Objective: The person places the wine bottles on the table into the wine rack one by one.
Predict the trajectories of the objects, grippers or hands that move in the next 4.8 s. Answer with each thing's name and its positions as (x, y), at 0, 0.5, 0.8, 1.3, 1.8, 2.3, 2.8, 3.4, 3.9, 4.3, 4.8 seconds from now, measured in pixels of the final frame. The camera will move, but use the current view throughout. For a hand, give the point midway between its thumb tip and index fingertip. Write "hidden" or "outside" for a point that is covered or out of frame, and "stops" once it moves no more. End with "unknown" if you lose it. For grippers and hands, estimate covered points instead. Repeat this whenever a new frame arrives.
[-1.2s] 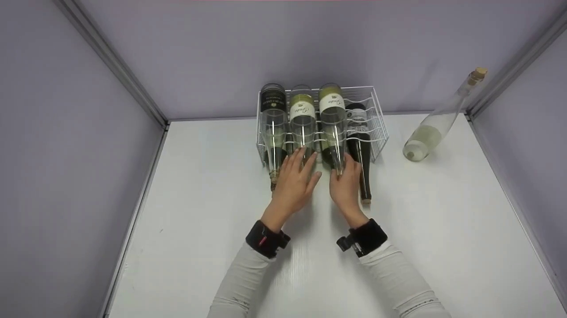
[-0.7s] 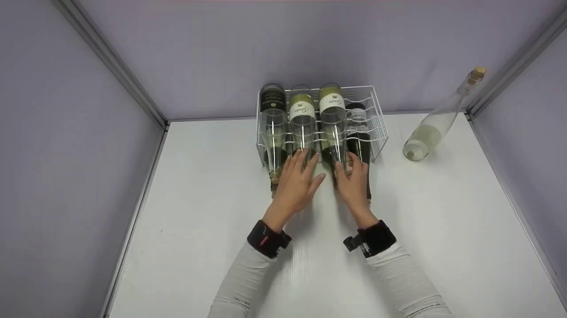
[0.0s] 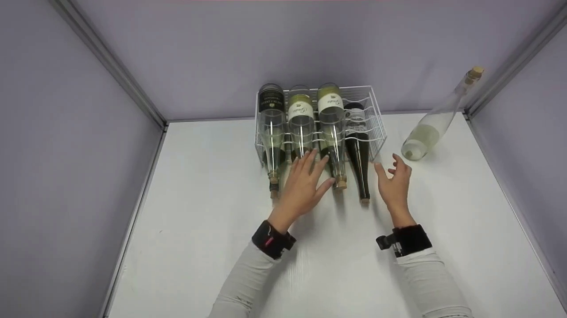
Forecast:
clear corked wine bottle with white and green label: (439, 118) (439, 118) (439, 118) (439, 118) (438, 118) (435, 121) (427, 125) (424, 131) (415, 138) (404, 142) (394, 148)
left hand: (329, 167) (342, 173) (350, 176) (362, 181) (365, 179) (367, 177) (369, 172) (367, 164) (367, 161) (363, 156) (367, 168)
right hand: (384, 159) (409, 154) (425, 148) (440, 131) (446, 115) (443, 113) (429, 121) (420, 128) (408, 136) (397, 143) (385, 151)

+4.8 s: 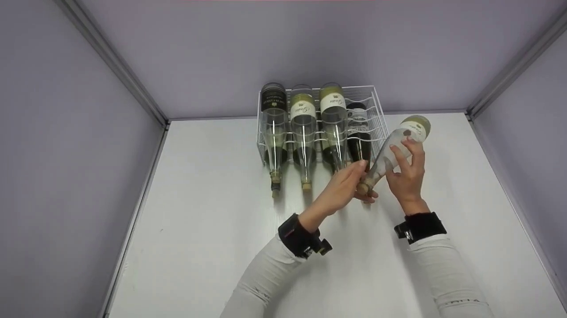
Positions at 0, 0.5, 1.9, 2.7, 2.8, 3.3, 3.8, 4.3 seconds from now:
clear corked wine bottle with white and green label: (397, 148) (394, 149) (372, 136) (368, 132) (369, 133) (369, 130) (369, 127) hidden

